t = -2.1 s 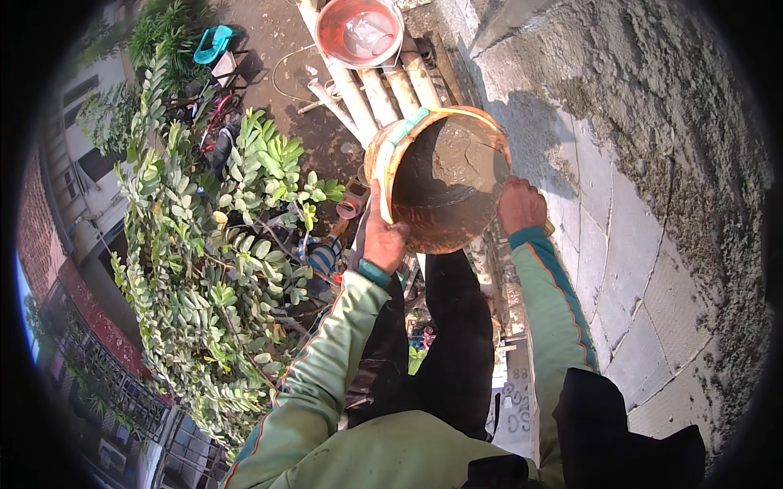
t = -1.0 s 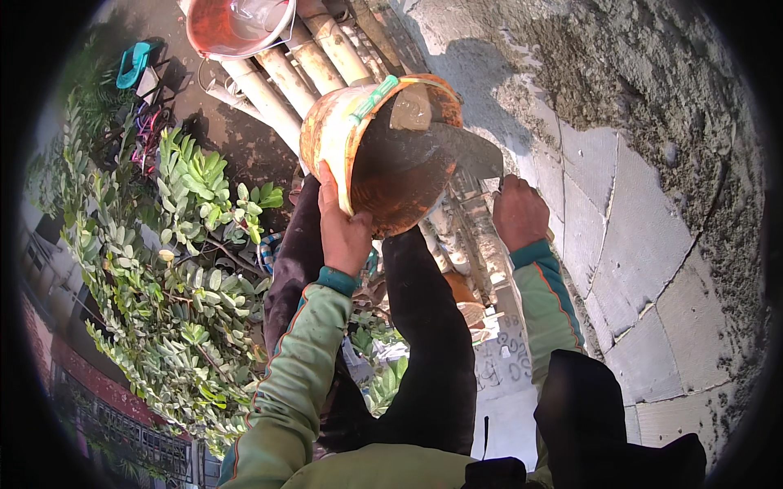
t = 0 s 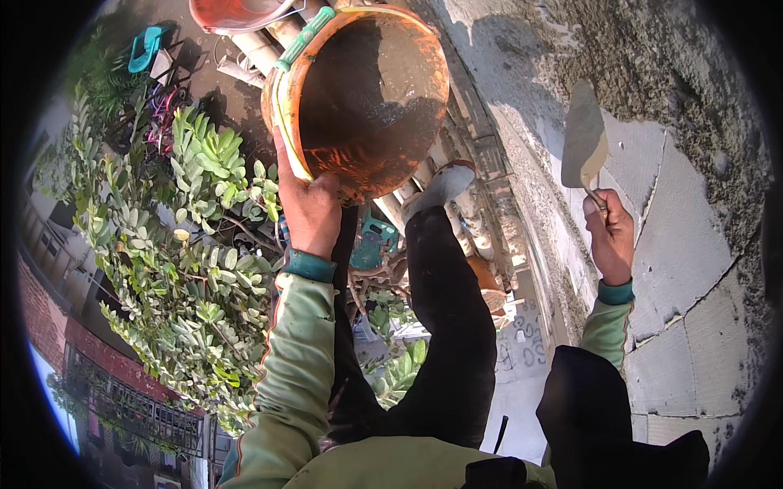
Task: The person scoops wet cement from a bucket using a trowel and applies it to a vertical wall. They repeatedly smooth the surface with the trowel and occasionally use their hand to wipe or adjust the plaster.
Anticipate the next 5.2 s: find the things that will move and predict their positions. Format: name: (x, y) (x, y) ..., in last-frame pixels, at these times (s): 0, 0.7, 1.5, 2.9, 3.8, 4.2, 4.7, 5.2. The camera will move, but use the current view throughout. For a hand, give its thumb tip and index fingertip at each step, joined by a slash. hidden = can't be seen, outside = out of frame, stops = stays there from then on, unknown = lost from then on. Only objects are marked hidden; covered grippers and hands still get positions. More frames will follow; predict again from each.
orange cement bucket with green handle grip: (357, 104) (449, 121) (433, 121) (441, 128) (432, 126) (450, 134) (448, 181) (457, 295)
steel trowel with wooden handle: (585, 153) (478, 222) (466, 118) (479, 126) (499, 136) (466, 179) (596, 259) (488, 322)
left hand: (329, 181)/(291, 128) (408, 187)/(378, 124) (394, 183)/(371, 111) (389, 182)/(370, 112) (399, 182)/(381, 112) (402, 181)/(384, 119) (402, 245)/(368, 173) (370, 356)/(322, 289)
right hand: (587, 202)/(588, 201) (519, 271)/(526, 260) (484, 143)/(495, 139) (494, 160)/(506, 157) (510, 173)/(519, 167) (499, 227)/(505, 221) (599, 324)/(608, 315) (517, 368)/(525, 354)

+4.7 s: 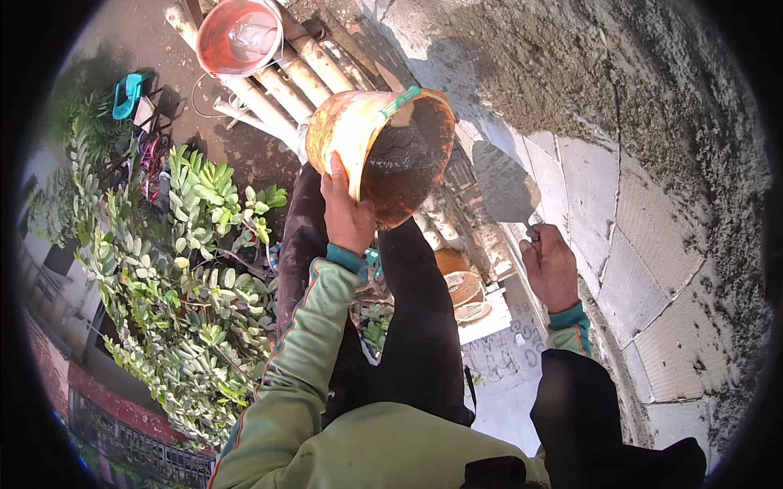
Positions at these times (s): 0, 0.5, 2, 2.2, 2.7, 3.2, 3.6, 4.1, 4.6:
orange cement bucket with green handle grip: (380, 153) (385, 203) (415, 294) (440, 311) (374, 255) (343, 282) (377, 256) (308, 173) (376, 164)
steel trowel with wooden handle: (509, 191) (426, 242) (612, 309) (481, 239) (478, 312) (463, 239) (421, 218) (421, 221) (460, 173)
left hand: (359, 202)/(330, 153) (340, 263)/(306, 204) (376, 334)/(321, 291) (397, 355)/(358, 320) (346, 313)/(294, 274) (335, 326)/(269, 291) (328, 310)/(285, 257) (285, 236)/(273, 210) (356, 207)/(332, 174)
right hand: (530, 241)/(537, 234) (463, 282)/(469, 274) (610, 357)/(617, 343) (504, 280)/(510, 266) (510, 323)/(511, 315) (510, 278)/(519, 263) (448, 258)/(457, 242) (440, 239)/(442, 242) (483, 206)/(488, 197)

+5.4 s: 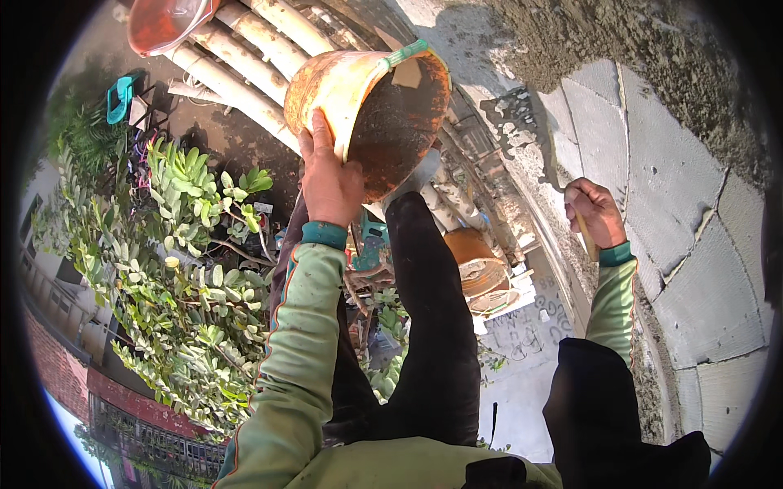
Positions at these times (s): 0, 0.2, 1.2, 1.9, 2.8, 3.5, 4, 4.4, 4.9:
orange cement bucket with green handle grip: (367, 119) (372, 115) (370, 117) (412, 116) (386, 110) (353, 105) (344, 93) (411, 109) (395, 126)
steel trowel with wooden handle: (547, 153) (627, 208) (582, 143) (395, 142) (449, 113) (412, 184) (518, 156) (423, 141) (541, 200)
left hand: (345, 167)/(312, 111) (350, 163)/(316, 106) (339, 162)/(317, 103) (355, 162)/(345, 104) (350, 158)/(331, 99) (302, 152)/(286, 118) (313, 151)/(284, 111) (371, 168)/(363, 105) (352, 173)/(334, 116)
right hand: (574, 197)/(569, 206) (626, 241)/(619, 241) (573, 174)/(568, 188) (414, 163)/(420, 158) (468, 150)/(474, 144) (443, 208)/(451, 204) (534, 193)/(534, 193) (433, 151)/(441, 146) (557, 229)/(552, 236)

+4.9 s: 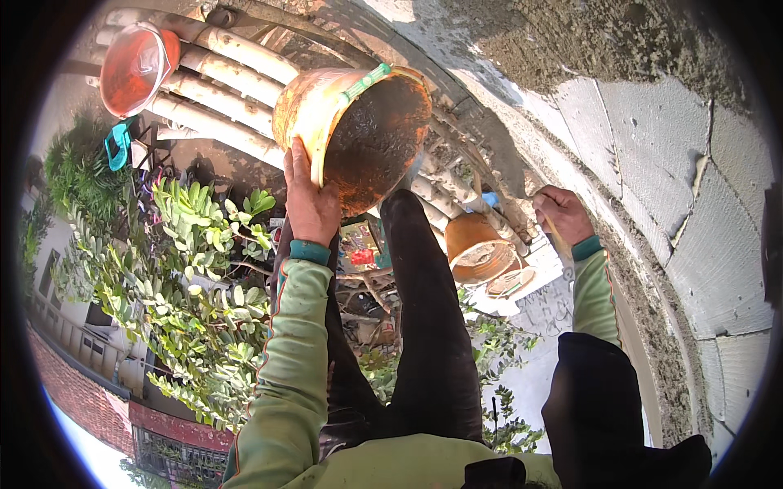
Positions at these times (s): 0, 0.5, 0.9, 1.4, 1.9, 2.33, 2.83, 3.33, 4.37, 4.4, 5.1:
orange cement bucket with green handle grip: (354, 134) (388, 182) (401, 210) (315, 258) (472, 327) (384, 182) (256, 237) (422, 409) (616, 487) outside (484, 203)
steel trowel with wooden handle: (520, 177) (476, 168) (395, 226) (723, 307) (543, 253) (421, 224) (610, 257) (421, 300) (488, 297) (486, 300) (482, 323)
left hand: (324, 187)/(294, 139) (383, 270)/(330, 210) (341, 290)/(295, 220) (299, 328)/(222, 284) (409, 400)/(397, 379) (315, 241)/(280, 176) (236, 323)/(181, 272) (305, 465)/(230, 409) unknown
right hand: (541, 205)/(538, 213) (496, 195)/(505, 179) (438, 255)/(444, 242) (695, 356)/(683, 349) (470, 253)/(477, 218) (458, 265)/(467, 256) (609, 312)/(603, 309) (466, 335)/(477, 311) (475, 336)/(467, 318) (458, 346)/(450, 327) (418, 379)/(408, 366)

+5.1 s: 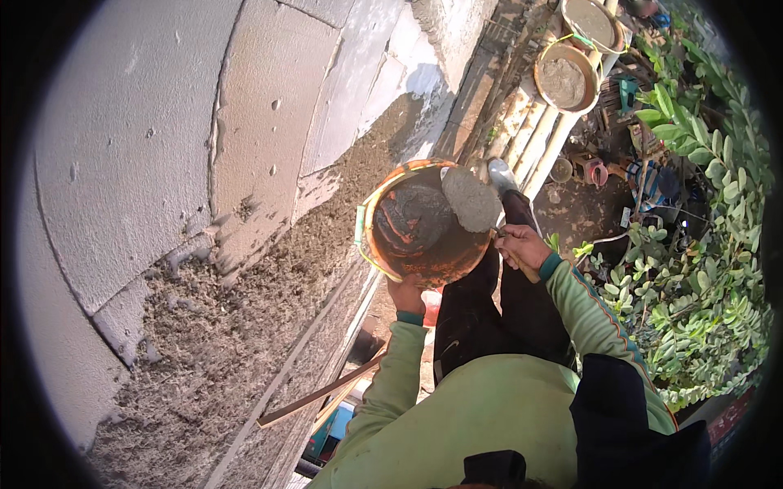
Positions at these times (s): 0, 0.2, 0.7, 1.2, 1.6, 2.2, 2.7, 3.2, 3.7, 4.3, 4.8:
orange cement bucket with green handle grip: (423, 224) (409, 245) (400, 253) (441, 188) (452, 186) (414, 223) (423, 204) (461, 160) (440, 185) (431, 204) (449, 154)
steel trowel with wooden handle: (476, 205) (541, 170) (423, 109) (460, 181) (440, 209) (520, 134) (449, 146) (460, 154) (469, 160) (447, 109) (459, 143)
left hand: (417, 277)/(402, 258) (403, 294)/(387, 278) (407, 290)/(396, 277) (430, 234)/(406, 205) (432, 231)/(414, 207) (411, 259)/(398, 249) (421, 237)/(409, 228) (454, 197)/(437, 171) (435, 216)/(424, 212) (429, 229)/(422, 226) (439, 178)/(435, 169)
right hand: (500, 241)/(498, 241) (535, 203)/(533, 203) (409, 139)/(410, 140) (474, 183)/(477, 179) (465, 216)/(468, 221) (502, 153)/(502, 151) (457, 179)/(458, 174) (477, 190)/(477, 189) (487, 179)/(486, 184) (452, 98)/(449, 97) (473, 155)/(474, 150)

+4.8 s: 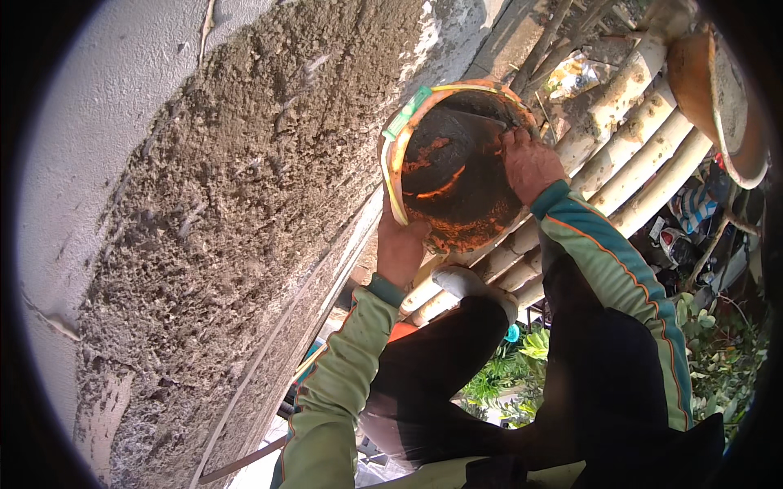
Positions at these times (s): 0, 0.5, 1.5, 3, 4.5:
orange cement bucket with green handle grip: (459, 165) (469, 118) (473, 139) (474, 141) (440, 163)
steel trowel with wooden handle: (487, 132) (486, 140) (547, 129) (492, 81) (533, 48)
left hand: (424, 224)/(420, 197) (432, 186)/(413, 143) (432, 186)/(422, 160) (438, 203)/(397, 143) (411, 204)/(409, 191)
right hand: (513, 167)/(517, 155) (521, 127)/(526, 108) (578, 193)/(559, 188) (520, 132)/(524, 123) (521, 116)/(514, 104)

